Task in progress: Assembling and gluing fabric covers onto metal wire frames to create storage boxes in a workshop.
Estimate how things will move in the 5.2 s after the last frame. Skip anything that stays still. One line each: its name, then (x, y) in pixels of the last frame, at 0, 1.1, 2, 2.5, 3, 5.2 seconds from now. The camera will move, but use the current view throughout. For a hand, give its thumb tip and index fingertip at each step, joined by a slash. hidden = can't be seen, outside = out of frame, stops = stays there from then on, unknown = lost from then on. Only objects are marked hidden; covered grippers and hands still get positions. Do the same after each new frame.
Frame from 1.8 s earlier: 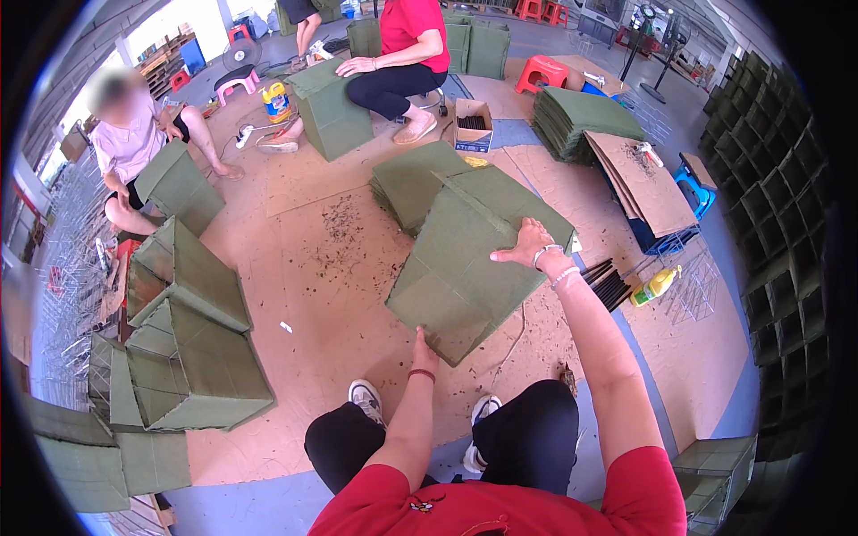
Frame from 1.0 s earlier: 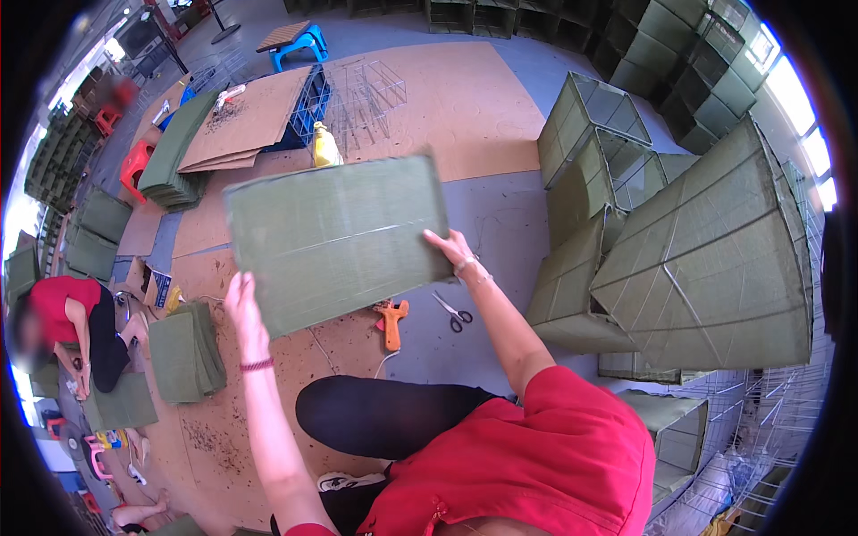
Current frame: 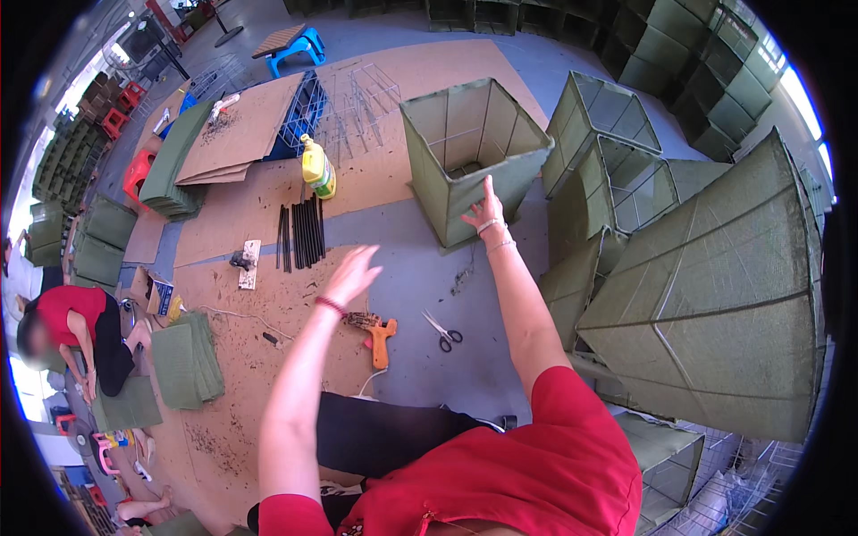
green fabric-covered wire box: (472, 161) (464, 140) stops
green fabric-covered wire box: (594, 127) (599, 130) (577, 125) (583, 119) outside (239, 454)
left hand: (378, 271)/(372, 249) (282, 423)/(287, 423) (292, 447)/(296, 446) (322, 480)/(325, 480) (317, 459)/(316, 450) (239, 459)/(217, 456)
right hand: (488, 177)/(489, 193) (585, 135)/(599, 126) (548, 128)/(556, 133) (630, 97)/(637, 107) outside (474, 143)/(483, 139)

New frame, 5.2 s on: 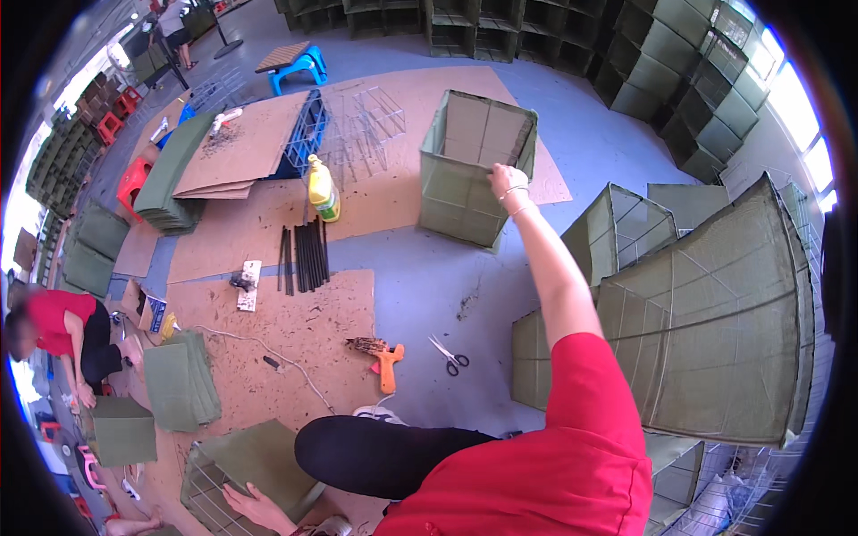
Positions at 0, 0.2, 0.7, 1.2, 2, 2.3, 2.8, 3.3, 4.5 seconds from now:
green fabric-covered wire box: (476, 167) (468, 176) (473, 229) (478, 241) (472, 234) (476, 233) (474, 220) (483, 211) (477, 221)
left hand: (247, 483)/(223, 480) (238, 432)/(219, 424) (420, 244)/(397, 229) (412, 252)/(402, 240) (409, 246)/(401, 235) (414, 240)/(405, 240) (412, 226)/(404, 227) (418, 213)/(409, 221) (418, 228)/(412, 235)
right hand: (488, 171)/(497, 168) (463, 240)/(475, 242) (475, 300)/(487, 294) (528, 230)/(516, 233) (474, 261)/(478, 257) (511, 230)/(512, 223) (393, 386)/(381, 404) (501, 465)/(511, 491) (497, 185)/(498, 183)

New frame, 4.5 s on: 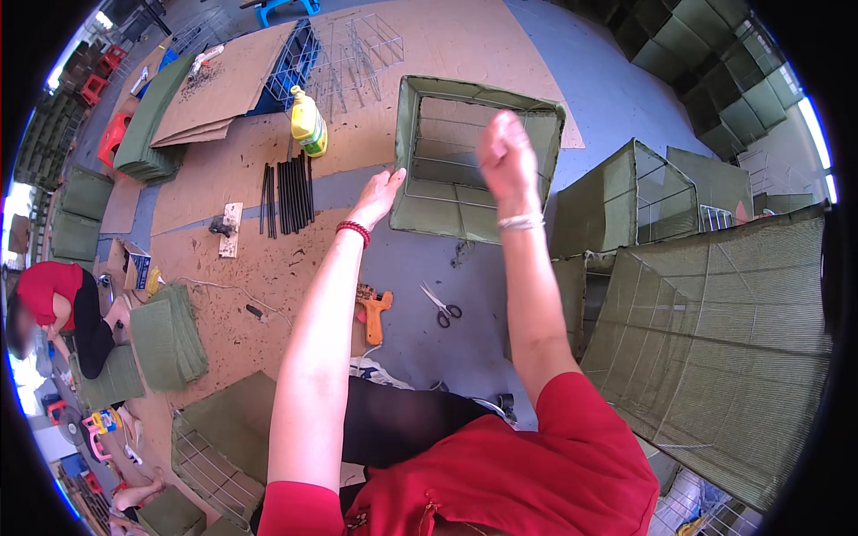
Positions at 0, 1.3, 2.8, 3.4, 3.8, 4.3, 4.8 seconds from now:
right hand: (502, 125)/(503, 124) (461, 211)/(456, 215) (444, 373)/(453, 382) (468, 377)/(472, 369) (443, 316)/(447, 305) (440, 328)/(450, 317) (432, 326)/(444, 313)

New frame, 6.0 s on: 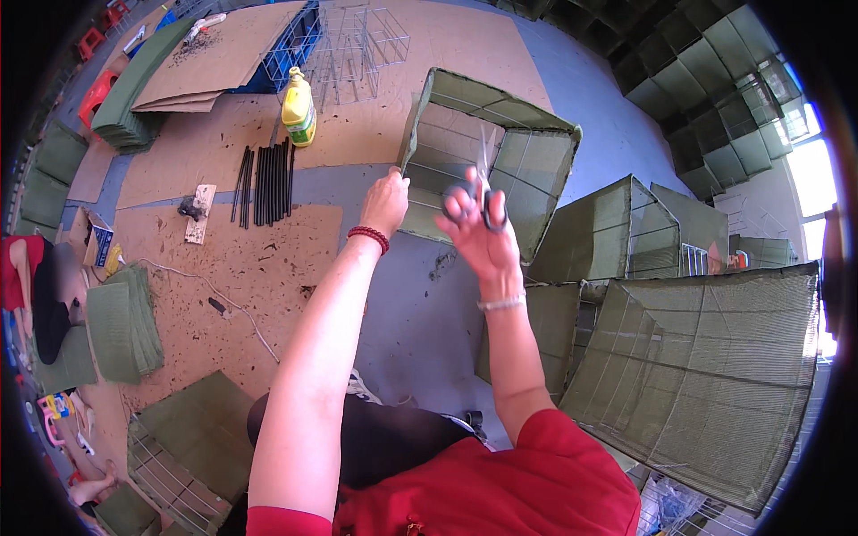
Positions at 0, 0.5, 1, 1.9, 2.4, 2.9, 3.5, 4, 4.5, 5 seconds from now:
black-handled scissors: (480, 185) (492, 141) (503, 121) (503, 118) (508, 119) (515, 148) (511, 120) (517, 123) (508, 117) (511, 115)
right hand: (508, 198)/(470, 181) (499, 168)/(506, 146) (511, 139)/(511, 114) (515, 131)/(510, 112) (520, 136)/(516, 117) (508, 165)/(512, 151) (509, 135)/(516, 117) (516, 138)/(523, 121) (511, 131)/(516, 112) (513, 129)/(519, 110)

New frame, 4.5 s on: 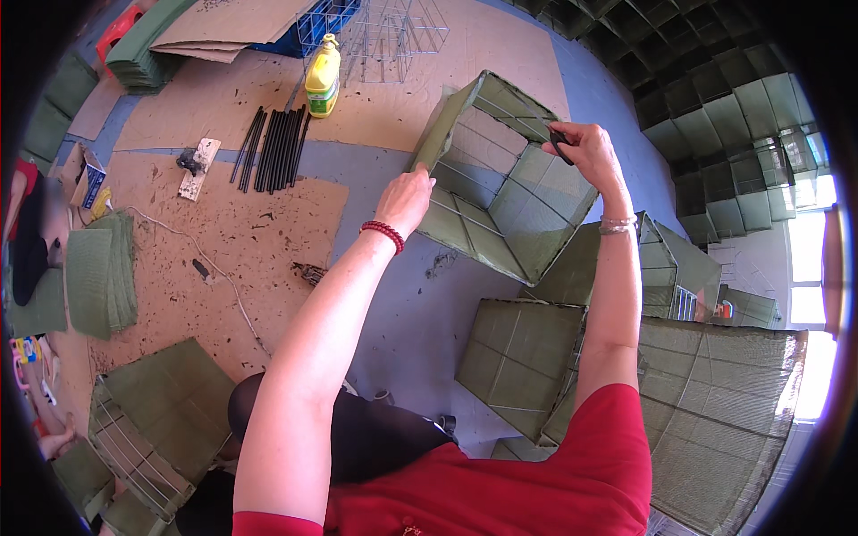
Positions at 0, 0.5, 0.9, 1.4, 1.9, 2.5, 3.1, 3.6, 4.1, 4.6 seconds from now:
green fabric-covered wire box: (503, 177) (505, 176) (506, 176) (505, 175) (504, 177) (504, 176) (503, 177) (509, 174) (519, 167) (516, 172)
black-handled scissors: (550, 133) (553, 131) (552, 133) (552, 131) (548, 126) (548, 137) (549, 138) (555, 151) (542, 179) (543, 171)
left hand: (432, 180)/(421, 179) (433, 179)/(422, 179) (433, 178)/(422, 178) (433, 177)/(422, 177) (434, 178)/(422, 177) (433, 178)/(422, 178) (434, 179)/(422, 178) (485, 160)/(479, 148) (499, 117)/(482, 80) (510, 114)/(503, 101)
right hand: (548, 146)/(555, 129) (550, 145)/(558, 128) (548, 148)/(556, 132) (546, 149)/(556, 133) (543, 143)/(553, 127) (541, 149)/(548, 138) (540, 148)/(547, 137) (554, 169)/(553, 151) (537, 194)/(534, 176) (545, 199)/(537, 180)

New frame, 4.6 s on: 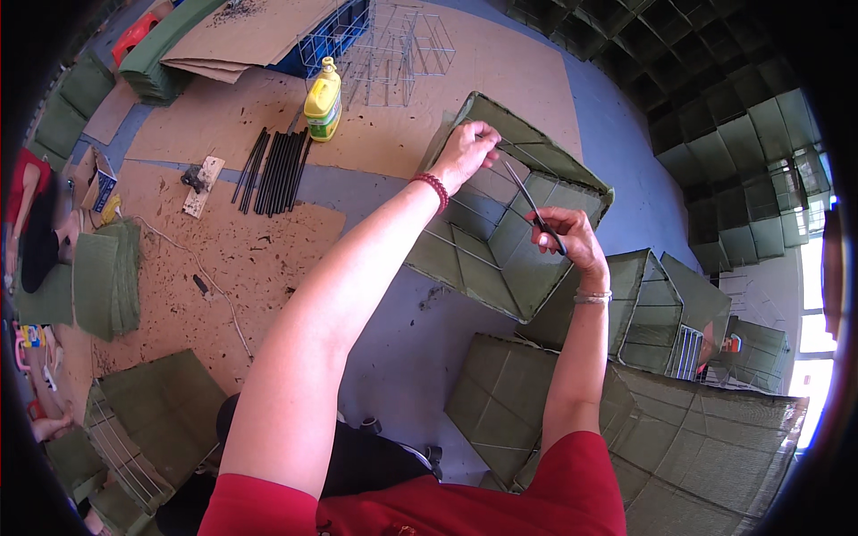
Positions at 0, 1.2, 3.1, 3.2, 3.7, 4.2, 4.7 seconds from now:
green fabric-covered wire box: (507, 208) (489, 222) (433, 253) stops
green fabric-covered wire box: (152, 429) (152, 429) (152, 429) (152, 429) (147, 427) (148, 421) (158, 413)
black-handled scissors: (534, 208) (536, 178) (415, 333) (415, 350) (434, 335) (442, 345) (443, 342)
left hand: (501, 145)/(495, 130) (490, 157)/(501, 161) (149, 454)/(134, 443) (164, 477)/(147, 469) (179, 468)/(168, 468) (175, 438)/(155, 431) (115, 456)/(108, 454)
right hand: (533, 240)/(528, 218) (527, 187)/(540, 182) (420, 331)/(425, 337) (430, 335)/(434, 342) (432, 351)/(435, 350) (444, 344)/(450, 341) (442, 351)/(448, 345)

